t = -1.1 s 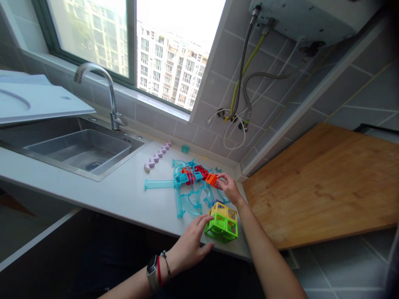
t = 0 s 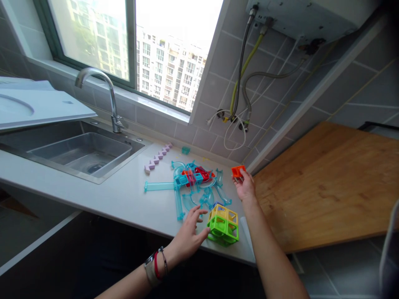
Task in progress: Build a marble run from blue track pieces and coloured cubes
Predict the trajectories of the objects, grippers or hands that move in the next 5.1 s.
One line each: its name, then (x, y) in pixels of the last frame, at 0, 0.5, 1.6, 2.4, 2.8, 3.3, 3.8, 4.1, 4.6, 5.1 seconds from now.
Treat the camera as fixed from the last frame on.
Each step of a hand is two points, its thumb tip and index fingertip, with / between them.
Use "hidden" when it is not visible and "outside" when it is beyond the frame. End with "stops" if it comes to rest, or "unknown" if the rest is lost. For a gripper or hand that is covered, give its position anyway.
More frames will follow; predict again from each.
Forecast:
orange cube: (238, 173) (260, 206) (231, 226) (231, 186) (221, 196) (213, 203) (213, 203) (213, 204) (214, 204) (222, 201)
green and yellow cube block: (223, 225) (230, 228) (232, 153) (224, 160) (217, 145) (214, 158) stops
blue-purple cube: (218, 205) hidden (244, 164) (248, 174) (236, 181) (229, 186) (229, 185) (228, 185) (229, 183) (239, 180)
left hand: (209, 230)/(209, 215) (229, 249)/(239, 217) (234, 145)/(236, 153) (224, 151)/(229, 160) (220, 140)/(220, 142) (215, 161)/(221, 151) (208, 158)/(221, 159) (214, 156)/(220, 164) (209, 160)/(219, 164) (220, 188)/(229, 180)
right hand: (241, 170)/(244, 172) (266, 207)/(266, 205) (234, 226)/(230, 221) (229, 185)/(228, 178) (220, 194)/(217, 189) (212, 202)/(209, 195) (212, 201)/(208, 196) (212, 202)/(208, 197) (213, 202)/(209, 196) (222, 197)/(216, 194)

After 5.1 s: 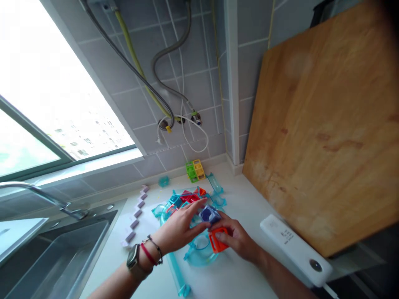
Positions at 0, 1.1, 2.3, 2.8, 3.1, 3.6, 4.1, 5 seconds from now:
orange cube: (219, 239) (200, 291) outside (222, 290) (229, 283) (239, 272) (239, 273) (249, 265)
blue-purple cube: (209, 216) outside outside outside outside outside outside hidden
left hand: (206, 225)/(211, 202) outside outside/(182, 297) outside outside outside outside (168, 246)/(171, 234)
right hand: (216, 235)/(209, 232) (202, 291)/(202, 262) outside/(204, 263) unknown

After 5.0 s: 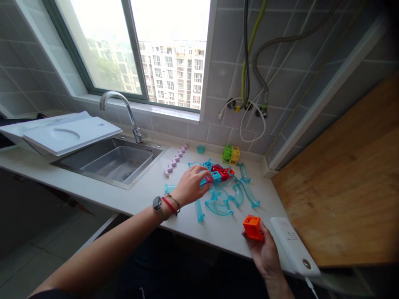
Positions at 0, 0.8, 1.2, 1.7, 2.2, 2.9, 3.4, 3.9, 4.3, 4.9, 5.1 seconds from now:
orange cube: (253, 228) (247, 231) (247, 232) (245, 233) (246, 234) (263, 189) (254, 196) (245, 203) (237, 209) (247, 239) (238, 241)
orange cube: (230, 172) (230, 172) (230, 172) (230, 172) (230, 172) (230, 172) (227, 170) (236, 157) (229, 188) (223, 248) (225, 248)
short straight blue track piece: hidden hidden (229, 158) (217, 154) (212, 156) (206, 159) stops
left hand: (209, 182)/(211, 177) (226, 172)/(232, 161) (229, 163)/(235, 158) (217, 156)/(220, 153) (218, 161)/(218, 157) (224, 177)/(226, 172) (225, 178)/(222, 171) unknown
right hand: (261, 221)/(254, 218) (255, 226)/(245, 220) (254, 227)/(244, 222) (253, 228)/(244, 222) (253, 229)/(244, 223) (268, 179)/(258, 181) (233, 175)/(226, 167) (237, 161)/(239, 157) (228, 193)/(228, 184) (260, 224)/(250, 224) (247, 230)/(242, 228)

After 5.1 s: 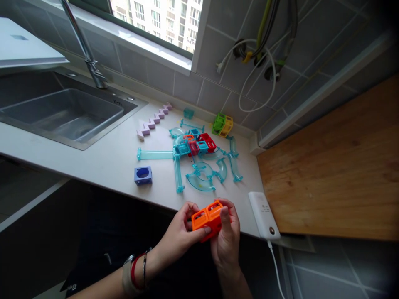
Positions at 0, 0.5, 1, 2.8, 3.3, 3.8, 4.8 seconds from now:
orange cube: (216, 216) (215, 215) (207, 218) hidden (203, 112) stops
orange cube: (201, 223) (200, 222) (192, 234) hidden (200, 119) stops
blue-purple cube: (143, 175) (143, 175) (143, 175) (143, 175) (143, 175) (143, 175) (164, 219)
left hand: (211, 229)/(200, 217) (210, 229)/(209, 210) (199, 232)/(203, 216) unknown
right hand: (228, 207)/(222, 203) (227, 207)/(221, 203) (205, 231)/(208, 204) unknown

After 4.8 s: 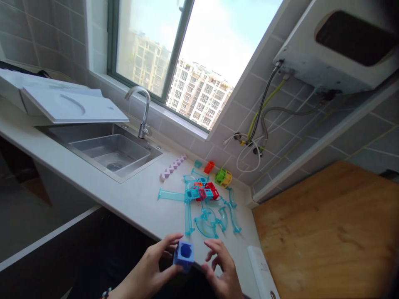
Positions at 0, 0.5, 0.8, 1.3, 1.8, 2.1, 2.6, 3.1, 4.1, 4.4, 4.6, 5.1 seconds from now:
blue-purple cube: (184, 255) (197, 209) (221, 176) (243, 189) (242, 189) (242, 187) stops
red cube block: (211, 191) (211, 191) (211, 191) (211, 191) (211, 191) (211, 191) (211, 191) (213, 190) (217, 192) (219, 193) (220, 190) (225, 176)
left hand: (181, 264)/(184, 237) (194, 222)/(190, 201) (186, 209)/(188, 208) (188, 215)/(190, 217) unknown
right hand: (207, 265)/(206, 247) (201, 218)/(192, 201) (223, 183)/(223, 175) (246, 191)/(245, 185) (247, 189)/(245, 187) (239, 180)/(238, 181) (215, 189)/(211, 186) (215, 188)/(214, 189) (220, 191)/(219, 192) (219, 191)/(220, 193) (223, 188)/(223, 190) (230, 176)/(228, 177)

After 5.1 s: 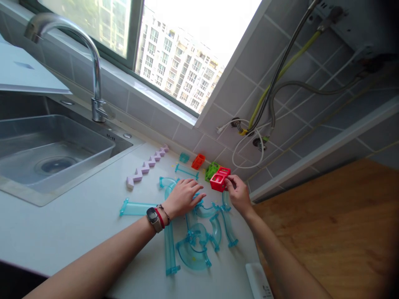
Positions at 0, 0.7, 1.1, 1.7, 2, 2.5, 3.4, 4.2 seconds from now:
red cube block: (220, 179) (208, 183) (208, 192) (206, 192) (206, 191) (208, 187) (215, 162) (198, 149)
left hand: (206, 196)/(205, 190) (205, 187)/(205, 178) (206, 187)/(210, 185) (209, 189)/(209, 183) (209, 189)/(210, 183) (207, 185)/(205, 179) (212, 218)/(213, 219) (210, 222)/(210, 224)
right hand: (227, 180)/(224, 180) (222, 190)/(216, 183) (215, 191)/(213, 179) (217, 176)/(216, 182) (213, 176)/(211, 184) (232, 171)/(223, 174) (219, 163)/(218, 155) (201, 148)/(203, 143)

